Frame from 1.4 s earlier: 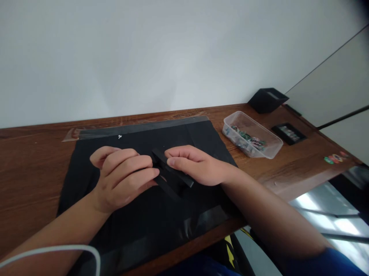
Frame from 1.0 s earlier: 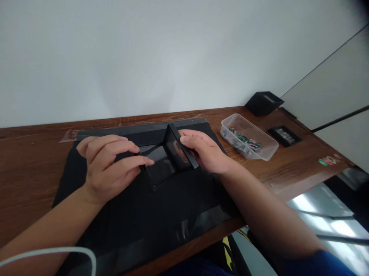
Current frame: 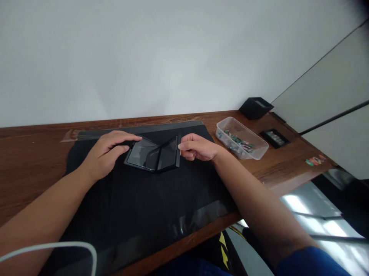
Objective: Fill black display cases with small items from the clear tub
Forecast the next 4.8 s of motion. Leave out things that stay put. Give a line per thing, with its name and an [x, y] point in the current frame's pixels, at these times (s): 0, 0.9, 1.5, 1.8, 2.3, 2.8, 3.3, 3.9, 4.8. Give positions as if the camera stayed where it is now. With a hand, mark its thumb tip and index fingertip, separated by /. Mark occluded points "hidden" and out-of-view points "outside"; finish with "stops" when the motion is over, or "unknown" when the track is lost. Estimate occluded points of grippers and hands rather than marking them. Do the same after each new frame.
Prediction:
black hinged display case with clear windows: [155, 155] [153, 150] [136, 154] [137, 158] [143, 151] [151, 143] [149, 147] [162, 134] [160, 152]
left hand: [131, 144]/[141, 140] [138, 138]/[135, 126] [129, 129]/[124, 125] [128, 129]/[124, 124] [123, 127]/[132, 119] [131, 167]/[139, 119] [138, 184]/[134, 119] [132, 141]/[143, 131] [130, 173]/[163, 137]
right hand: [176, 147]/[184, 153] [174, 167]/[164, 147] [164, 175]/[161, 162] [163, 184]/[160, 167] [165, 161]/[173, 152] [167, 150]/[179, 151] [165, 158]/[175, 157] [173, 148]/[178, 152] [218, 124]/[214, 127]

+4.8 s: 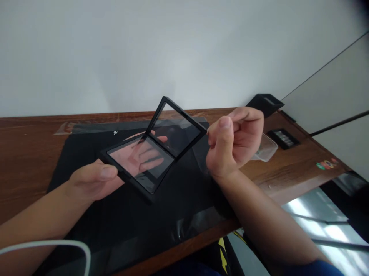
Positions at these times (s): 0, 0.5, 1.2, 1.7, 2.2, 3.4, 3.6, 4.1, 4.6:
black hinged display case with clear windows: [157, 150] [166, 162] [160, 145] [161, 140] [164, 145] stops
right hand: [226, 118]/[220, 122] [224, 135]/[194, 132] [169, 131]/[178, 141] [176, 127]/[176, 131] [176, 124]/[174, 128] [249, 152]/[239, 141] [250, 146]/[244, 141] [247, 137]/[254, 140] [219, 133]/[229, 141]

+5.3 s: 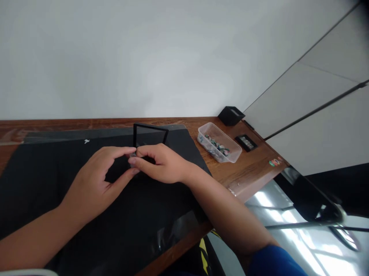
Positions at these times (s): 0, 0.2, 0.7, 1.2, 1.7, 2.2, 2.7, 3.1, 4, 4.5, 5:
silver glittery nail tip: [134, 155] [135, 157] [130, 161] [131, 159] [130, 156] [130, 159] [132, 161] [131, 158] [129, 158] [131, 157] [130, 162]
left hand: [133, 166]/[135, 151] [133, 166]/[135, 158] [131, 164]/[129, 159] [127, 159]/[124, 157] [125, 156]/[125, 156] [125, 159]/[125, 162] [127, 160]/[128, 164] [125, 157]/[126, 159] [125, 157]/[125, 153] [132, 166]/[132, 152] [131, 164]/[129, 158]
right hand: [124, 165]/[143, 169] [126, 166]/[143, 172] [125, 163]/[141, 172] [133, 154]/[148, 165] [150, 152]/[154, 155] [150, 156]/[153, 163] [154, 155]/[153, 157] [148, 154]/[149, 156] [124, 171]/[129, 165] [119, 170]/[131, 168] [117, 177]/[132, 172]

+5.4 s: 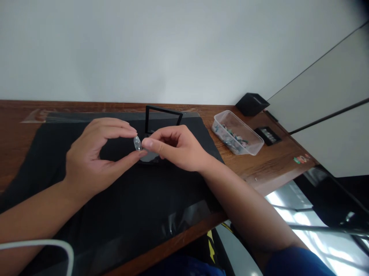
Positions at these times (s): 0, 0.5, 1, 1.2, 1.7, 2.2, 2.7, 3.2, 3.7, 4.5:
silver glittery nail tip: [137, 143] [141, 146] [144, 146] [143, 146] [144, 147] [147, 147] [144, 142] [143, 142] [144, 145] [145, 148]
left hand: [141, 147]/[136, 136] [142, 150]/[141, 138] [145, 152]/[147, 138] [145, 151]/[145, 139] [145, 152]/[145, 140] [146, 151]/[153, 139] [141, 146]/[153, 136] [139, 145]/[152, 139] [140, 147]/[152, 142] [142, 150]/[153, 139]
right hand: [135, 146]/[144, 152] [143, 146]/[142, 146] [143, 154]/[148, 145] [144, 155]/[147, 148] [145, 159]/[147, 154] [144, 156]/[150, 154] [147, 139]/[148, 151] [145, 137]/[148, 149] [146, 137]/[153, 147] [143, 143]/[154, 145]

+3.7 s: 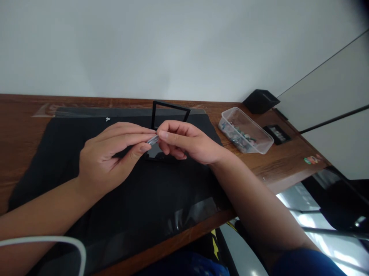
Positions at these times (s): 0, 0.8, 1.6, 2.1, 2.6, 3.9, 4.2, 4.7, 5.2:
silver glittery nail tip: [153, 140] [154, 144] [152, 139] [153, 146] [152, 149] [153, 142] [150, 138] [153, 142] [156, 140]
left hand: [148, 143]/[161, 138] [150, 145]/[162, 134] [148, 141]/[159, 134] [148, 142]/[154, 142] [151, 144]/[153, 144] [155, 146]/[161, 135] [156, 145]/[158, 129] [157, 147]/[161, 133] [159, 146]/[161, 133]
right hand: [156, 132]/[161, 143] [153, 138]/[162, 141] [151, 147]/[157, 140] [155, 159]/[156, 144] [154, 168]/[158, 147] [144, 163]/[157, 148] [154, 125]/[163, 139] [148, 146]/[159, 146] [168, 145]/[175, 142]

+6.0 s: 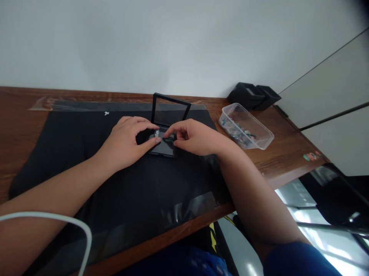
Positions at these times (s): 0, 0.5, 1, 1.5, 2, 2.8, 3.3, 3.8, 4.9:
dark green nail tip: [171, 140] [168, 139] [165, 135] [163, 135] [161, 136] stops
left hand: [161, 140]/[158, 129] [159, 138]/[158, 128] [158, 137]/[156, 128] [158, 137]/[156, 129] [157, 138]/[156, 130] [155, 138]/[154, 131] [155, 138]/[154, 127] [155, 138]/[154, 129] [152, 138]/[145, 122]
right hand: [178, 144]/[165, 140] [173, 138]/[167, 137] [171, 134]/[164, 133] [158, 139]/[161, 136] [159, 137]/[160, 135] [162, 141]/[159, 134] [162, 140]/[159, 132] [172, 119]/[172, 122] [225, 125]/[223, 122]

